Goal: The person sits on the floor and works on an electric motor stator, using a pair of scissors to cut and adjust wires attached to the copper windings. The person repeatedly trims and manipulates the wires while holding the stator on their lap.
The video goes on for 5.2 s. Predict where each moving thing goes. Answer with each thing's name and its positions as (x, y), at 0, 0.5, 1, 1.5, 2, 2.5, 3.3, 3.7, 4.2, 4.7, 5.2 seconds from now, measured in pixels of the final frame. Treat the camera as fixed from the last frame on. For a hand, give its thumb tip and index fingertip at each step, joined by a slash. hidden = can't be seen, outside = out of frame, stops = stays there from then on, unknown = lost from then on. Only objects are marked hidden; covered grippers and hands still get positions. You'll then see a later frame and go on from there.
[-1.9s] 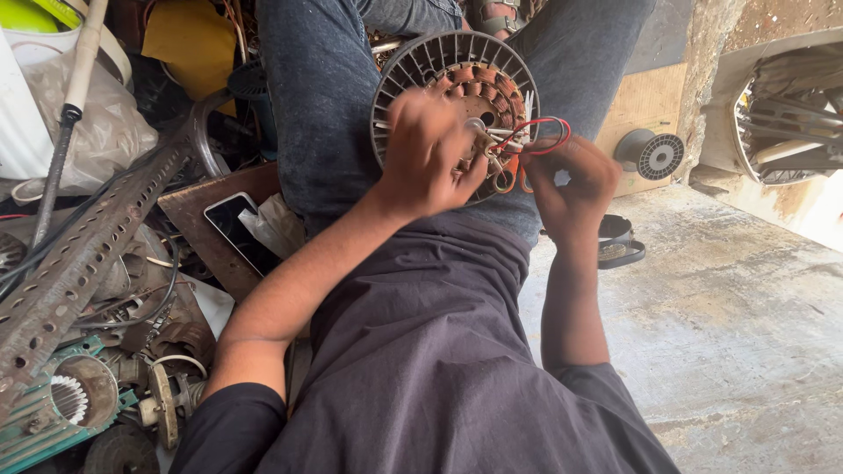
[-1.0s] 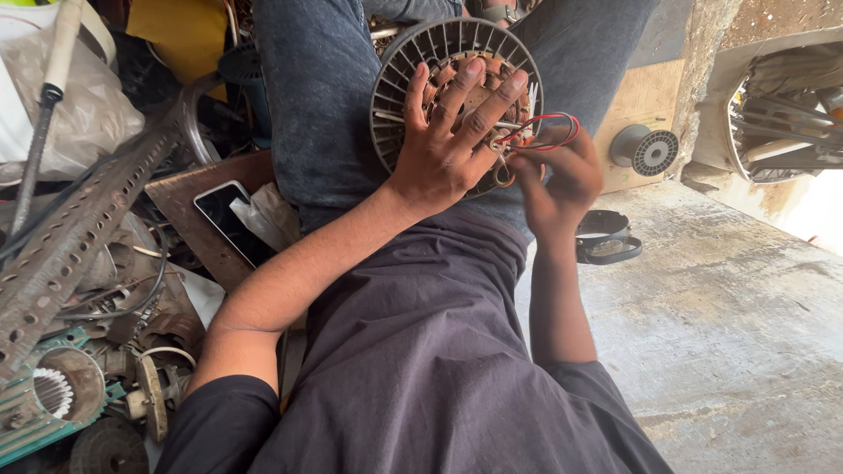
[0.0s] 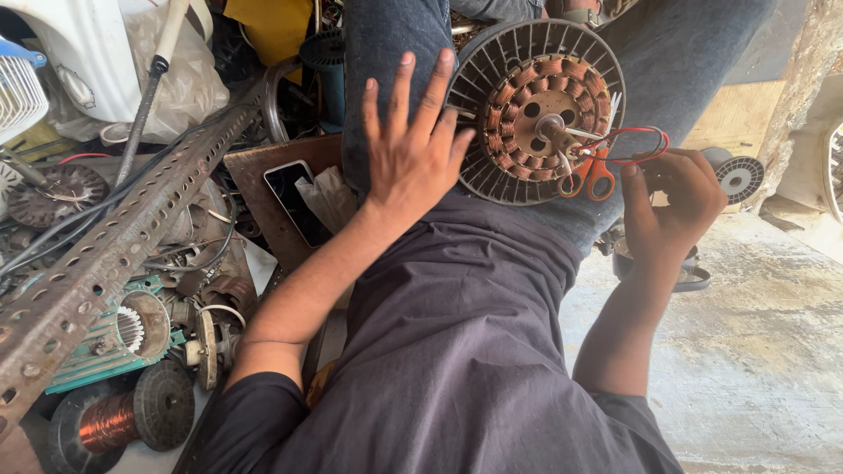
copper-wound motor stator on a round ribbed base: (545, 117) (545, 117) (545, 117) (551, 82) (540, 86) (524, 87) (519, 91) (519, 90) (522, 87) (532, 91) (531, 98)
left hand: (469, 130)/(444, 122) (463, 133)/(450, 139) (540, 176)/(535, 160) (577, 114)/(601, 91) (561, 115)/(607, 70) (547, 106)/(597, 72) (534, 108)/(586, 62) (536, 120)/(579, 61) (527, 115)/(572, 63) (531, 125)/(585, 62) (545, 139)/(584, 77)
right hand: (626, 160)/(640, 160) (639, 184)/(647, 185) (588, 178)/(595, 180) (564, 161)/(571, 153) (589, 141)/(595, 136) (569, 141)/(580, 133) (555, 127)/(564, 127) (542, 134)/(558, 122) (551, 134)/(573, 114) (557, 136)/(566, 128) (555, 140)/(565, 135)

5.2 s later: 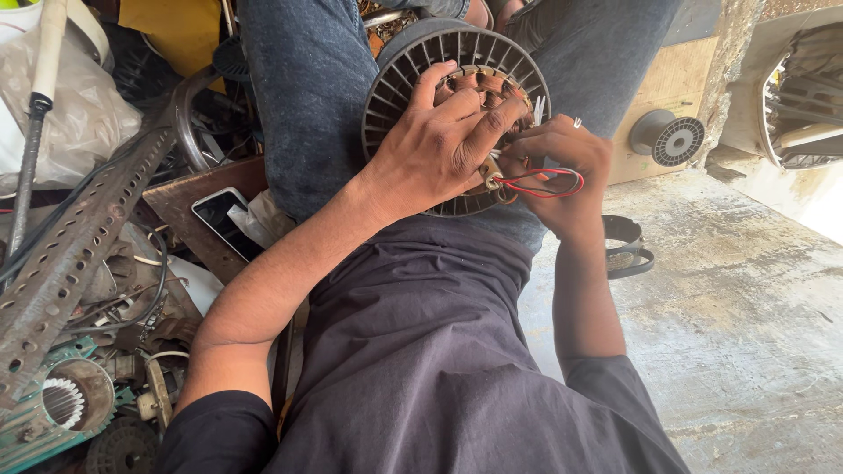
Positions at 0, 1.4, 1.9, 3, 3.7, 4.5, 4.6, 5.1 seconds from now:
left hand: (495, 154)/(527, 97) (497, 180)/(525, 170) (494, 166)/(496, 137) (500, 198)/(501, 193) (451, 137)/(446, 133) (458, 176)/(455, 162) (473, 188)/(474, 176) (477, 175)/(478, 173)
right hand: (504, 158)/(514, 154) (513, 178)/(523, 160) (538, 136)/(546, 122) (527, 133)/(537, 134) (509, 187)/(528, 173) (532, 168)/(545, 161) (522, 181)/(533, 173) (546, 152)/(559, 135)

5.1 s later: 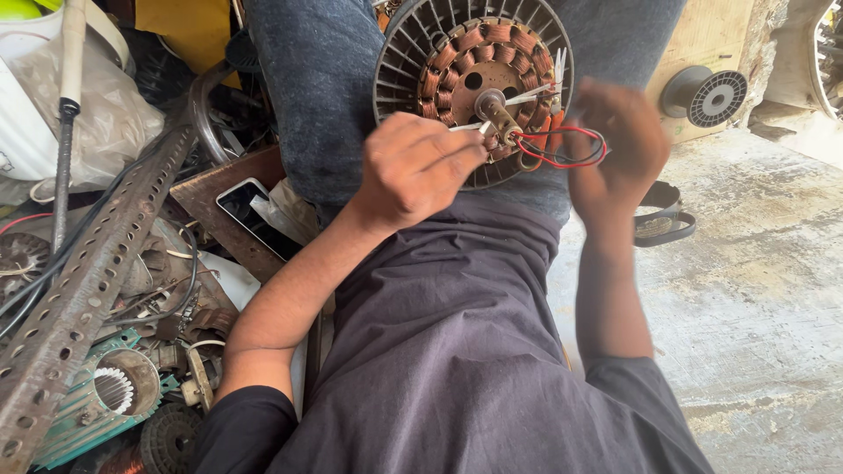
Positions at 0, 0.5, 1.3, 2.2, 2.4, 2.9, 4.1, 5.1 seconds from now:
copper-wound motor stator on a round ribbed base: (487, 87) (488, 88) (492, 92) (486, 93) (493, 94) (490, 100) (505, 144) (510, 99)
left hand: (482, 152)/(482, 150) (464, 145)/(468, 148) (442, 143)/(455, 142) (489, 177)/(495, 173) (484, 174)/(487, 168) (494, 187)/(495, 186) (525, 204)/(530, 186) (517, 152)/(520, 140)
right hand: (555, 122)/(568, 102) (542, 132)/(553, 119) (498, 160)/(520, 154) (532, 167)/(534, 152) (532, 173)/(535, 150) (528, 175)/(536, 154) (542, 181)/(549, 166) (520, 171)/(528, 145)

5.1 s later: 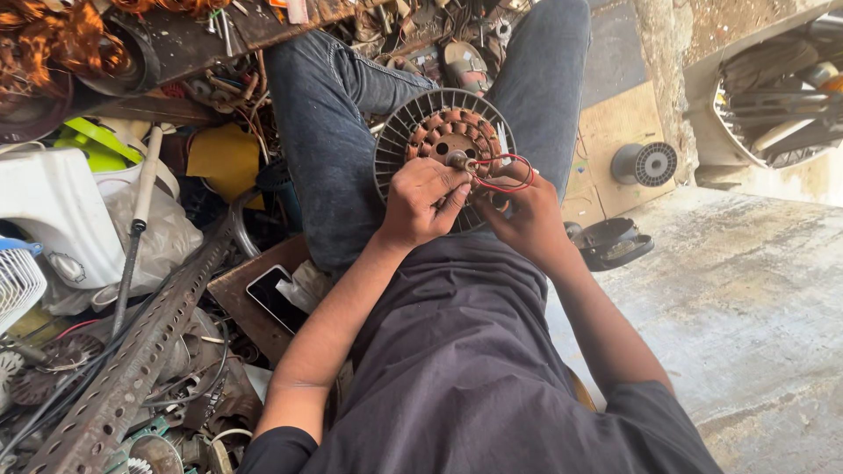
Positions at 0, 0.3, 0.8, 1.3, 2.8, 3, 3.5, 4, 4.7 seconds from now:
copper-wound motor stator on a round ribbed base: (453, 149) (451, 148) (447, 148) (446, 143) (440, 138) (444, 134) stops
left hand: (467, 185)/(467, 175) (470, 188)/(470, 181) (467, 191)/(469, 178) (462, 185)/(465, 175) (442, 178)/(450, 169) (427, 165)/(430, 157) (449, 191)/(434, 177) (464, 198)/(467, 190) (466, 177)/(474, 158)
right hand: (476, 202)/(475, 179) (482, 196)/(480, 176) (486, 200)/(490, 180) (480, 194)/(479, 188) (484, 187)/(491, 173) (471, 202)/(482, 176) (467, 195)/(474, 183) (472, 198)/(474, 185) (486, 187)/(490, 179)

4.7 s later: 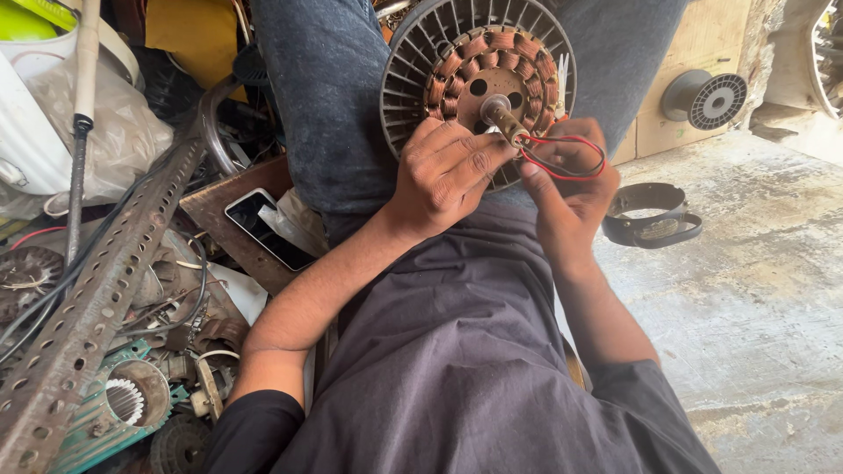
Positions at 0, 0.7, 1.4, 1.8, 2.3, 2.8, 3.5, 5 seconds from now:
left hand: (500, 154)/(517, 138) (487, 151)/(491, 139) (491, 166)/(486, 144) (466, 132)/(472, 129) (462, 120)/(473, 118) (465, 127)/(469, 119) (457, 145)/(458, 140) (490, 128)/(483, 122)
right hand: (522, 169)/(530, 159) (534, 136)/(551, 116) (494, 111)/(514, 104) (496, 119)/(514, 101) (506, 124)/(519, 106) (497, 127)/(510, 107) (500, 132)/(509, 116) (542, 128)/(550, 118)

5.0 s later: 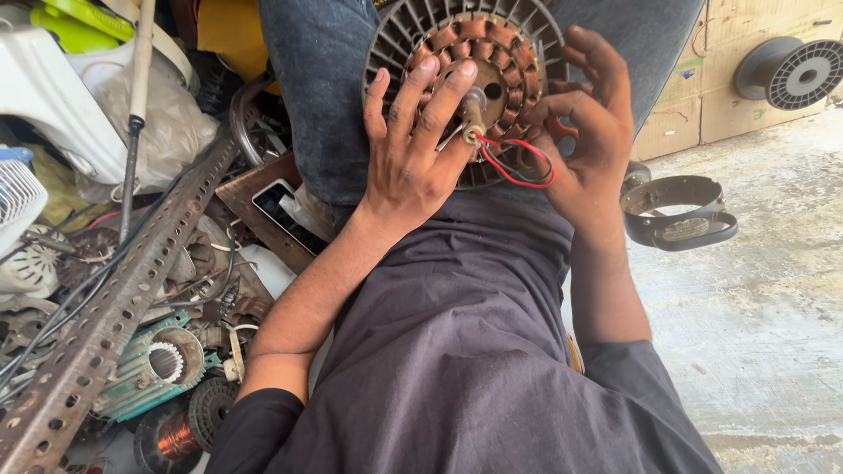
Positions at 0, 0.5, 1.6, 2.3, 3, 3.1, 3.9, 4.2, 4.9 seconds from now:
copper-wound motor stator on a round ribbed base: (473, 82) (469, 84) (463, 96) (466, 101) (465, 106) (464, 105) (464, 100) (455, 106) (462, 102)
left hand: (474, 128)/(469, 121) (482, 172)/(468, 150) (447, 161)/(437, 157) (444, 162)/(434, 155) (445, 161)/(436, 148) (442, 160)/(432, 140) (485, 177)/(481, 154) (463, 168)/(461, 152) (468, 173)/(471, 159)
right hand: (523, 128)/(533, 117) (494, 150)/(504, 121) (495, 165)/(503, 153) (483, 180)/(475, 171) (459, 195)/(461, 175) (465, 190)/(464, 174) (479, 180)/(493, 159) (470, 184)/(482, 161) (488, 176)/(493, 161)

